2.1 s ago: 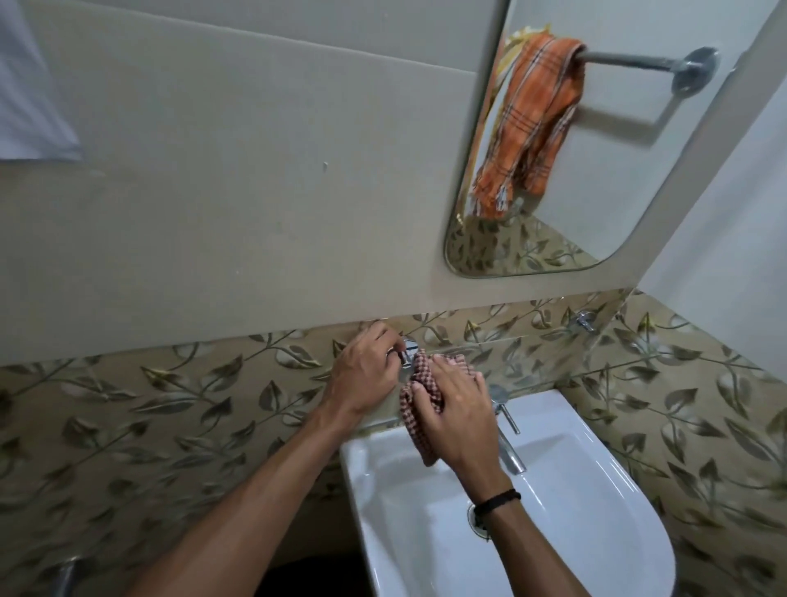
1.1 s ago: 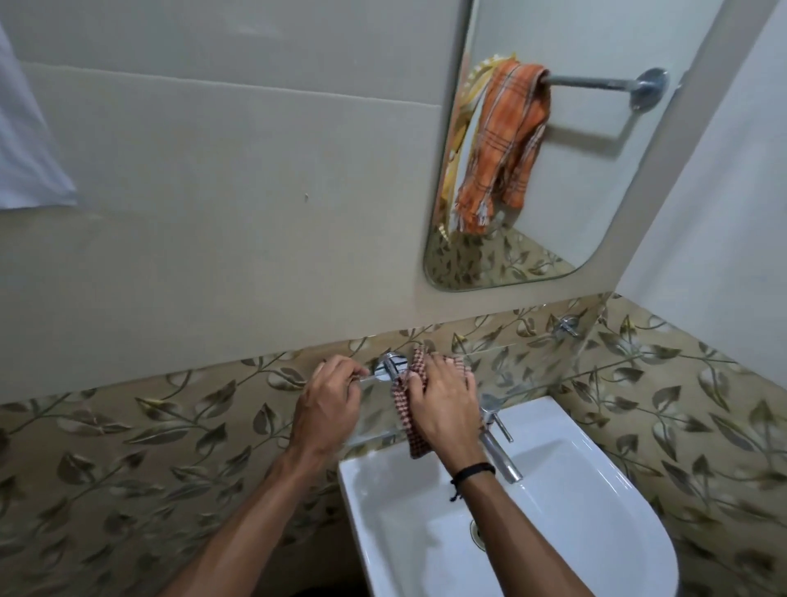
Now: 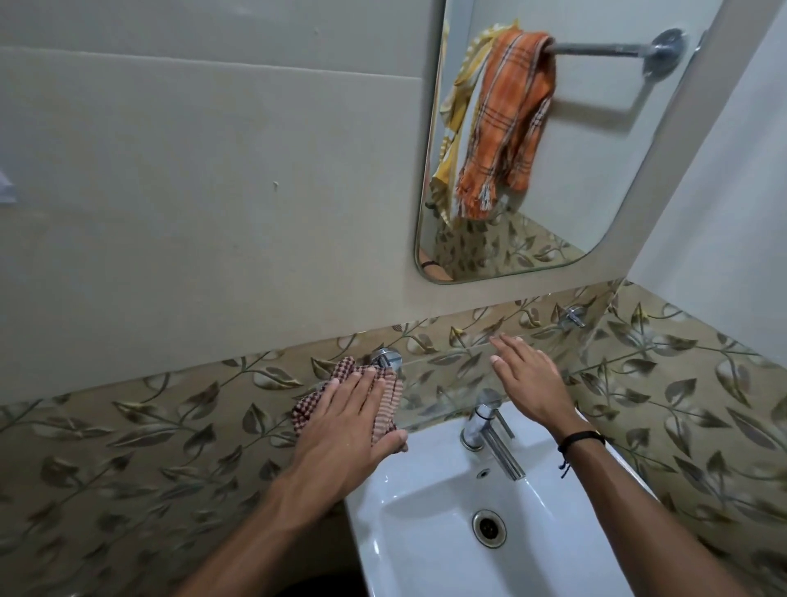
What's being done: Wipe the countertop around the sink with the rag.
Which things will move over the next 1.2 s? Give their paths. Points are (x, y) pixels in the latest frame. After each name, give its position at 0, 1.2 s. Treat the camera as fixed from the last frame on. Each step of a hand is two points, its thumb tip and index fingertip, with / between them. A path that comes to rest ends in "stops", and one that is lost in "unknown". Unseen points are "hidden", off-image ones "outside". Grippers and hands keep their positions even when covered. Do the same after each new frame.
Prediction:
red and white checkered rag: (348, 398) (348, 422)
left hand: (404, 429)/(383, 366) (360, 414)/(363, 389)

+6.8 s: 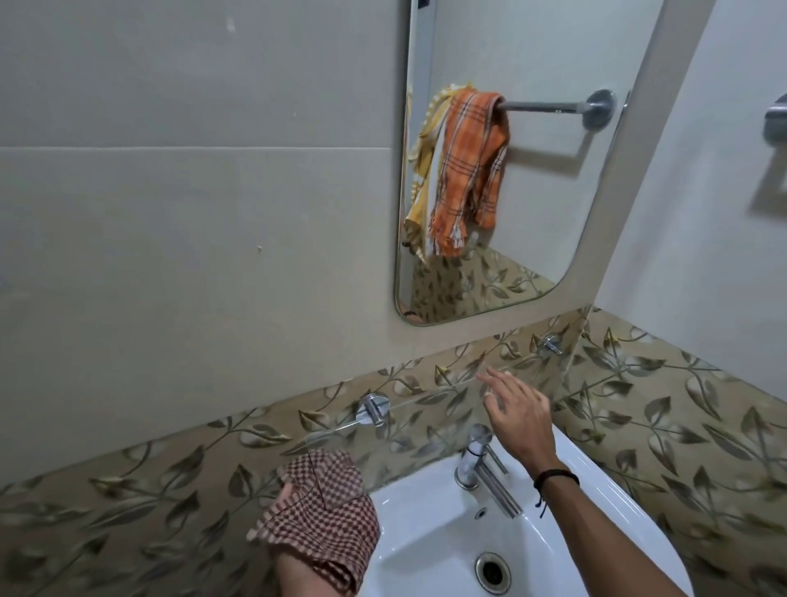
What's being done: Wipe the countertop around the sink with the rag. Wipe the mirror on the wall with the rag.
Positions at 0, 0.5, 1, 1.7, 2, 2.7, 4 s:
red and white checkered rag: hidden (326, 463) (367, 455) (427, 449) (419, 443) (505, 392) hidden

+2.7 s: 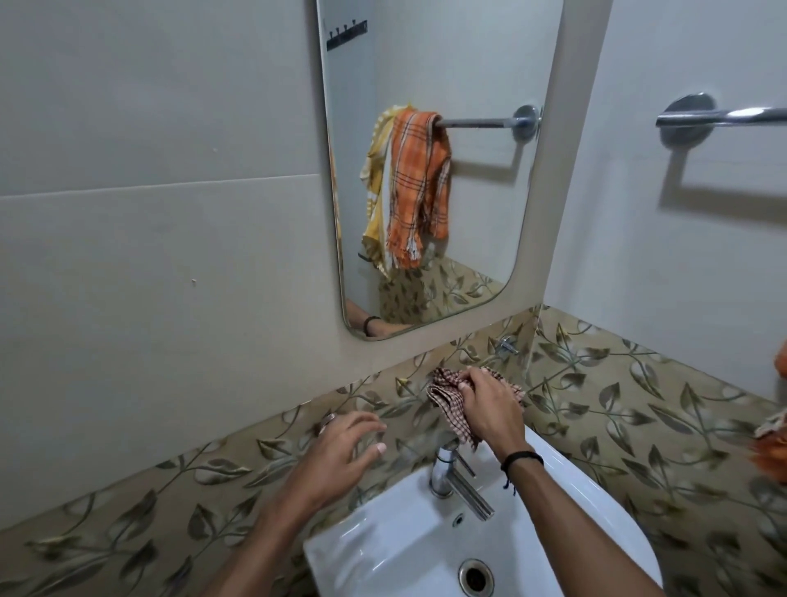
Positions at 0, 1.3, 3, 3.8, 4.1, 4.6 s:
red and white checkered rag: (465, 396) hidden hidden (376, 171) (386, 4) outside

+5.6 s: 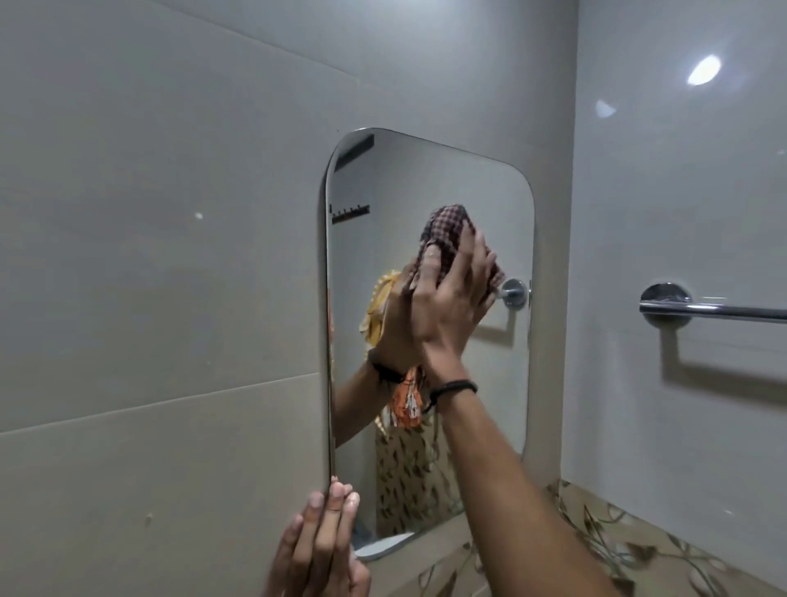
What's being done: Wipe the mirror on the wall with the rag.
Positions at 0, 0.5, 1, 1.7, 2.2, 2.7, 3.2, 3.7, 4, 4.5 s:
red and white checkered rag: (455, 249) (479, 176) (440, 253) (483, 322) (450, 285) (457, 291) (432, 236) (502, 327) (450, 224) (481, 360)
left hand: (337, 550)/(346, 489) (343, 538)/(349, 484) (339, 500)/(345, 471) (340, 550)/(348, 489) (357, 422)/(354, 373) (368, 354)/(367, 306) (361, 353)/(360, 304) (364, 351)/(361, 303) (363, 353)/(359, 304) (376, 304)/(372, 290)
right hand: (436, 253)/(468, 224) (460, 179)/(482, 157) (413, 266)/(438, 226) (468, 324)/(496, 304) (427, 292)/(457, 260) (436, 299)/(466, 267) (407, 256)/(429, 214) (492, 329)/(514, 315) (426, 241)/(445, 203) (469, 365)/(493, 348)

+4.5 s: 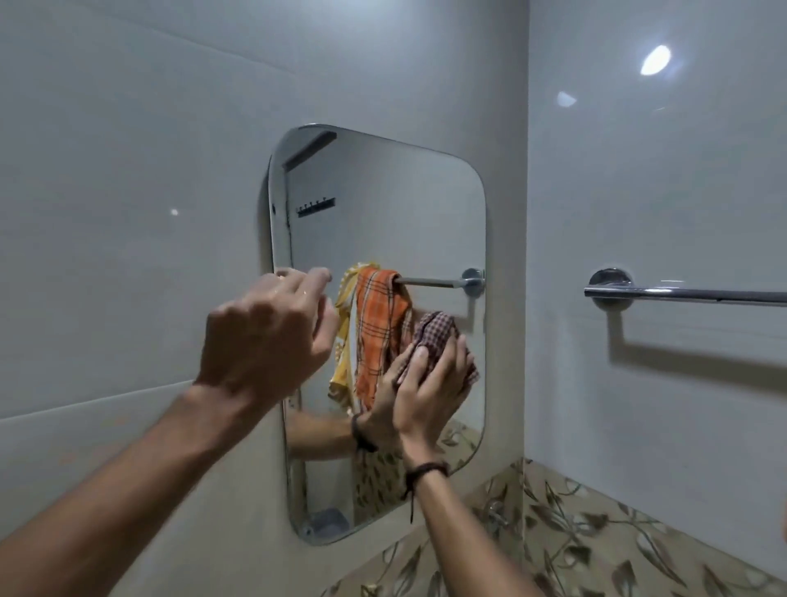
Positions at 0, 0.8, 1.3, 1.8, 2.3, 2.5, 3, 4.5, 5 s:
red and white checkered rag: (437, 347) (428, 357) (403, 291) (384, 390) (473, 338) (449, 415) (446, 244) hidden hidden
left hand: (319, 296)/(317, 283) (366, 205)/(363, 154) (373, 216)/(364, 136) (375, 200)/(357, 123) (380, 194)/(355, 122) (375, 195)/(354, 122) (374, 188)/(350, 121) unknown
right hand: (424, 352)/(449, 335) (413, 364)/(444, 342) (386, 301)/(411, 266) (360, 407)/(394, 373) (459, 335)/(479, 327) (448, 418)/(474, 411) (434, 246)/(456, 224) unknown

